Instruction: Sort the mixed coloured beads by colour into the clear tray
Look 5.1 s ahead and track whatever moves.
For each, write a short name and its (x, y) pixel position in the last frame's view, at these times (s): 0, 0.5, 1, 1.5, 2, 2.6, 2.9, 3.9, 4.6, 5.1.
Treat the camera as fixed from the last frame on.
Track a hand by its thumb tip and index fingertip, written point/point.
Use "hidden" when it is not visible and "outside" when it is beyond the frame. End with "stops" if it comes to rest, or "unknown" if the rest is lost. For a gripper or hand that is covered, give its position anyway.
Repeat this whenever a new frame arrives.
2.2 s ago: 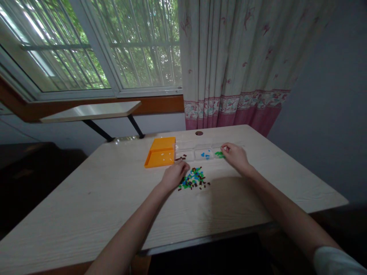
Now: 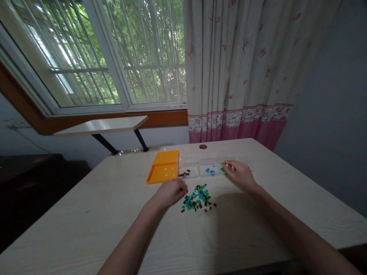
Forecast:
brown bead: hidden hidden (198, 190) (200, 188) (201, 187) (192, 176) (189, 173) (187, 174) hidden hidden
brown bead: hidden hidden hidden hidden hidden hidden hidden hidden (202, 186) (190, 173)
left hand: (184, 192)/(187, 194) (183, 192)/(187, 193) (193, 194)/(197, 193) (197, 193)/(200, 191) (200, 189)/(200, 188) (191, 178)/(192, 177) (188, 176)/(190, 176) (186, 176)/(186, 176) (200, 188)/(201, 188) (188, 176)/(190, 175)
right hand: (225, 167)/(223, 166) (227, 166)/(224, 164) (203, 193)/(200, 191) (203, 191)/(202, 191) (203, 188)/(203, 188) (209, 186)/(205, 185) (209, 186)/(206, 187) (207, 183)/(207, 184) (204, 187)/(203, 188) (208, 195)/(208, 194)

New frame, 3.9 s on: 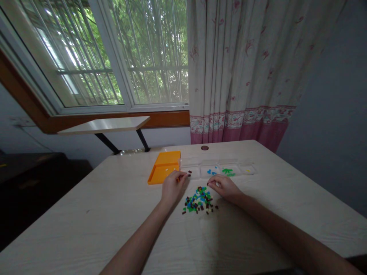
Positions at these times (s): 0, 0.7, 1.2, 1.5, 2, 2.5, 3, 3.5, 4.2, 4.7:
brown bead: hidden (204, 187) (192, 174) (192, 173) (188, 172) hidden hidden hidden hidden hidden
green bead: hidden hidden hidden hidden hidden hidden (205, 187) (205, 185) (214, 175) (220, 172)
left hand: (188, 176)/(188, 177) (202, 189)/(203, 189) (190, 177)/(192, 176) (190, 176)/(191, 175) (187, 174)/(187, 173) (190, 176)/(190, 172) (206, 191)/(204, 188) (204, 189)/(204, 185) (202, 196)/(205, 194) (205, 206)/(211, 206)
right hand: (210, 184)/(209, 185) (206, 188)/(205, 189) (210, 197)/(210, 196) (210, 195)/(210, 196) (210, 192)/(210, 193) (208, 187)/(208, 189) (206, 186)/(206, 188) (208, 187)/(206, 186) (217, 177)/(214, 176) (222, 173)/(219, 172)

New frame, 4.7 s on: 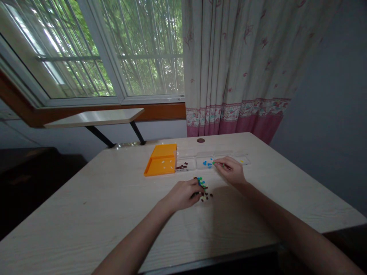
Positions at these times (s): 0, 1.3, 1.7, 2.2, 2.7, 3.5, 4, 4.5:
brown bead: hidden (201, 184) (200, 183) (201, 179) (189, 165) (179, 160) hidden hidden
left hand: (200, 195)/(206, 194) (197, 186)/(200, 186) (198, 188)/(201, 186) (198, 182)/(200, 179) (186, 169)/(187, 165) (178, 163)/(178, 162) (177, 163)/(175, 161) (199, 182)/(198, 178)
right hand: (216, 164)/(213, 163) (204, 186)/(203, 186) (203, 186)/(202, 186) (201, 180)/(202, 184) (206, 179)/(200, 177) (206, 181)/(202, 180) (206, 180)/(203, 180) (201, 179)/(201, 180)

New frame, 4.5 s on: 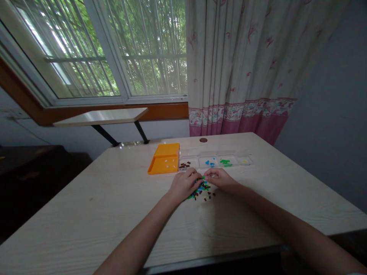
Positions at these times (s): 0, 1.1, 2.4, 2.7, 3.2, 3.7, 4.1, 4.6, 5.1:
green bead: (203, 178) (202, 177) (215, 159) (228, 156) hidden hidden hidden hidden hidden
blue bead: hidden hidden hidden hidden hidden (187, 177) (200, 175) stops
left hand: (202, 181)/(201, 177) (200, 181)/(201, 178) (194, 182)/(192, 183) (193, 181)/(190, 182) (186, 176)/(186, 178) (186, 180)/(187, 181) (197, 175)/(199, 174) (202, 179)/(200, 179) (200, 179)/(200, 176)
right hand: (204, 178)/(203, 179) (205, 181)/(202, 178) (219, 164)/(216, 161) (230, 157)/(228, 154) (218, 167)/(214, 165) (212, 176)/(207, 176) (205, 180)/(202, 178) (202, 180)/(201, 177) (205, 178)/(204, 175)

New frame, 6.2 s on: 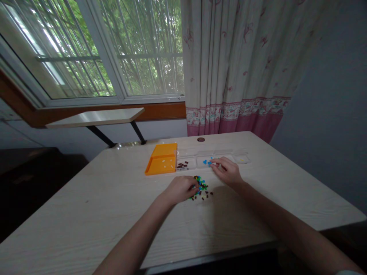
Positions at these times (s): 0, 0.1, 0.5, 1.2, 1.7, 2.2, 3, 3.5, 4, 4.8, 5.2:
blue bead: hidden hidden hidden (198, 188) (200, 183) (200, 181) (212, 161) (212, 161) (212, 156) hidden hidden
left hand: (198, 190)/(198, 190) (197, 190)/(198, 190) (198, 190)/(197, 188) (197, 189)/(198, 189) (196, 185)/(197, 185) (197, 183)/(198, 182) (203, 195)/(202, 193) (204, 196)/(202, 196) (201, 180)/(202, 184) (197, 174)/(198, 179) (199, 174)/(200, 179)
right hand: (213, 165)/(210, 162) (213, 165)/(210, 162) (215, 161)/(213, 159) (208, 178)/(205, 177) (204, 186)/(200, 183) (203, 185)/(201, 182) (214, 164)/(213, 160) (214, 163)/(213, 160) (214, 159)/(214, 158) (202, 178)/(196, 174) (201, 179)/(199, 176)

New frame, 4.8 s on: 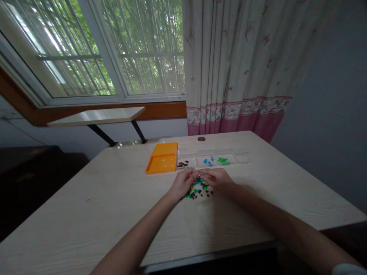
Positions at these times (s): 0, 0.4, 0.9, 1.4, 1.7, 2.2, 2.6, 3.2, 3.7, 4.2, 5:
white bead: (198, 173) (198, 175) (201, 174) (199, 173) (188, 163) (187, 161) (163, 158) hidden hidden hidden hidden
white bead: hidden hidden hidden hidden hidden hidden hidden hidden (202, 175) (196, 170) (188, 165)
left hand: (198, 173)/(198, 178) (199, 174)/(200, 179) (199, 176)/(199, 175) (197, 175)/(197, 174) (187, 166)/(187, 165) (185, 163)/(185, 163) (162, 158)/(162, 160) (170, 159)/(169, 161) (201, 180)/(201, 177) (194, 173)/(194, 171) (188, 168)/(188, 164)
right hand: (202, 177)/(196, 173) (202, 178)/(199, 175) (203, 177)/(202, 174) (204, 177)/(201, 173) (214, 180)/(207, 180) (211, 183)/(207, 183) (212, 182)/(208, 183) (210, 179)/(208, 179) (205, 177)/(203, 175) (206, 175)/(203, 173) (209, 177)/(206, 176)

